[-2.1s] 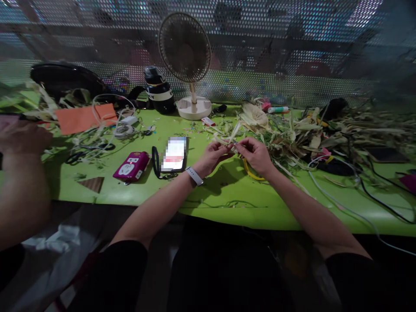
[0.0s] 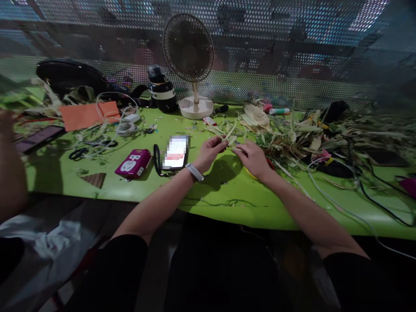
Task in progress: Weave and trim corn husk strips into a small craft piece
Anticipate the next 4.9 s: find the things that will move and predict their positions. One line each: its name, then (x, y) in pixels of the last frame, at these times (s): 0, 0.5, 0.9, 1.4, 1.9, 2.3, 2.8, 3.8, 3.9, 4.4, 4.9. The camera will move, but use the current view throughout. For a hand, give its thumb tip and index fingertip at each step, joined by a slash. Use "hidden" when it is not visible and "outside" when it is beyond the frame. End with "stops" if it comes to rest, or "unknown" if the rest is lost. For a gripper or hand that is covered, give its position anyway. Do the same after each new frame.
woven corn husk piece: (228, 140) (234, 144) (235, 144) (233, 143) (237, 144) (239, 144) (237, 145) (236, 142) (238, 142) (232, 140) (236, 145)
left hand: (230, 143)/(229, 141) (238, 155)/(236, 153) (235, 151)/(237, 146) (237, 149)/(234, 149) (240, 152)/(240, 149) (239, 152)/(238, 150) (237, 153)/(237, 147) (234, 145)/(234, 142) (234, 145)/(233, 142) (231, 140)/(226, 139) (238, 150)/(237, 145)
right hand: (233, 150)/(234, 151) (235, 148)/(235, 148) (240, 144)/(240, 145) (236, 153)/(234, 152) (240, 143)/(240, 143) (243, 142)/(243, 143) (243, 143)/(242, 142) (240, 146)/(239, 145) (239, 149)/(237, 146) (235, 157)/(232, 154) (239, 145)/(238, 145)

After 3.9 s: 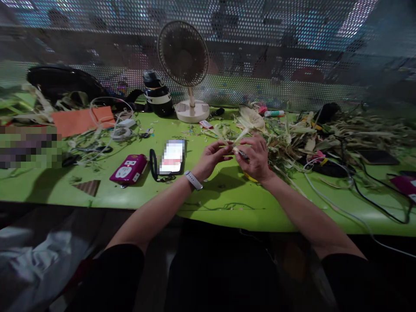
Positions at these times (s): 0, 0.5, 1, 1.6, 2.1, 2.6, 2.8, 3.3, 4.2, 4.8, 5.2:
woven corn husk piece: (234, 146) (228, 144) (233, 148) (231, 150) (229, 149) (232, 145) (231, 144) (228, 144) (226, 144) stops
left hand: (231, 148)/(229, 146) (228, 144)/(222, 143) (235, 153)/(233, 148) (229, 157)/(232, 153) (227, 156)/(229, 156) (234, 150)/(232, 151) (230, 147)/(232, 145) (230, 148)/(231, 142) (228, 150)/(228, 142) (229, 147)/(224, 143) (229, 146)/(224, 141)
right hand: (236, 152)/(234, 149) (232, 160)/(229, 157) (236, 148)/(234, 148) (233, 151)/(233, 152) (234, 149)/(234, 148) (234, 149)/(232, 143) (232, 152)/(232, 143) (238, 153)/(232, 150) (235, 150)/(233, 147) (231, 151)/(234, 149) (230, 152)/(230, 151)

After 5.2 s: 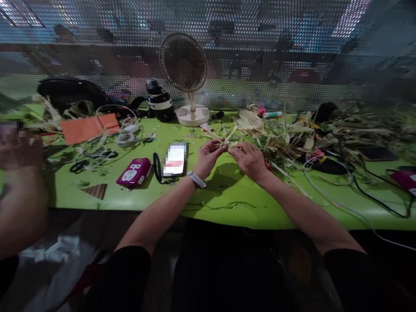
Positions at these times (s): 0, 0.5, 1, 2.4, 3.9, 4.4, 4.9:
woven corn husk piece: (226, 143) (226, 144) (227, 144) (234, 149) (231, 148) stops
left hand: (230, 147)/(224, 143) (229, 147)/(224, 146) (230, 148)/(226, 146) (237, 155)/(233, 151) (232, 152)/(230, 148) stops
right hand: (231, 153)/(231, 152) (228, 156)/(229, 156) (232, 154)/(229, 152) (236, 146)/(236, 146) (234, 147)/(239, 153) (234, 147)/(237, 153) (233, 149)/(233, 151)

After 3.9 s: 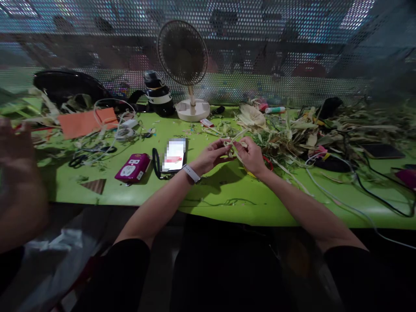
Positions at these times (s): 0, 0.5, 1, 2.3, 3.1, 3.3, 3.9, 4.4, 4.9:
left hand: (232, 148)/(230, 144) (232, 147)/(231, 144) (232, 146)/(231, 144) (232, 144)/(232, 139) (227, 141)/(224, 139) (226, 141)/(222, 139) (236, 147)/(230, 144) (235, 149)/(232, 143) (228, 142)/(229, 138)
right hand: (234, 142)/(239, 149) (234, 143)/(238, 149) (233, 145)/(233, 147) (236, 142)/(236, 143) (228, 151)/(231, 153) (228, 155)/(229, 156) (239, 141)/(238, 141) (241, 141)/(241, 140) (237, 144)/(236, 143)

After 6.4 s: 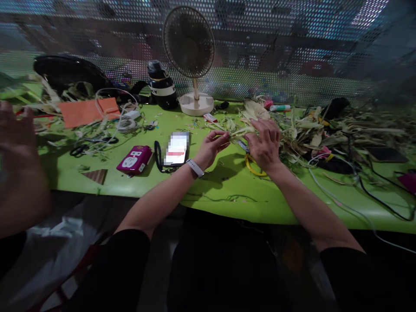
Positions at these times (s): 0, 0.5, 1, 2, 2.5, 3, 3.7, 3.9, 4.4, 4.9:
woven corn husk piece: (232, 135) (238, 141) (230, 134) (229, 134) (230, 135) (227, 133) (233, 137) stops
left hand: (229, 136)/(224, 137) (236, 144)/(234, 144) (231, 135)/(229, 135) (229, 133)/(230, 133) (231, 136)/(230, 134) (228, 133)/(227, 131) (232, 141)/(234, 134) (231, 143)/(235, 136) (230, 145)/(238, 137) (236, 142)/(239, 135)
right hand: (244, 138)/(241, 135) (246, 138)/(244, 135) (248, 141)/(242, 130) (237, 146)/(236, 136) (231, 149)/(233, 140) (233, 146)/(233, 146) (238, 142)/(238, 141) stops

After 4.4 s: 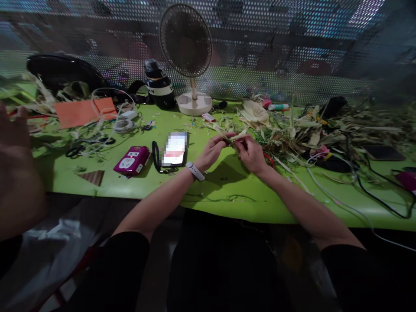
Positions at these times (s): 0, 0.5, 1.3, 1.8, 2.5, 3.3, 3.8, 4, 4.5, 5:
left hand: (228, 144)/(236, 137) (235, 142)/(238, 134) (232, 145)/(238, 138) (230, 140)/(229, 136) (234, 145)/(236, 141) (226, 140)/(225, 135) (233, 145)/(233, 141) (230, 143)/(233, 140) (231, 139)/(229, 139) (236, 143)/(234, 141)

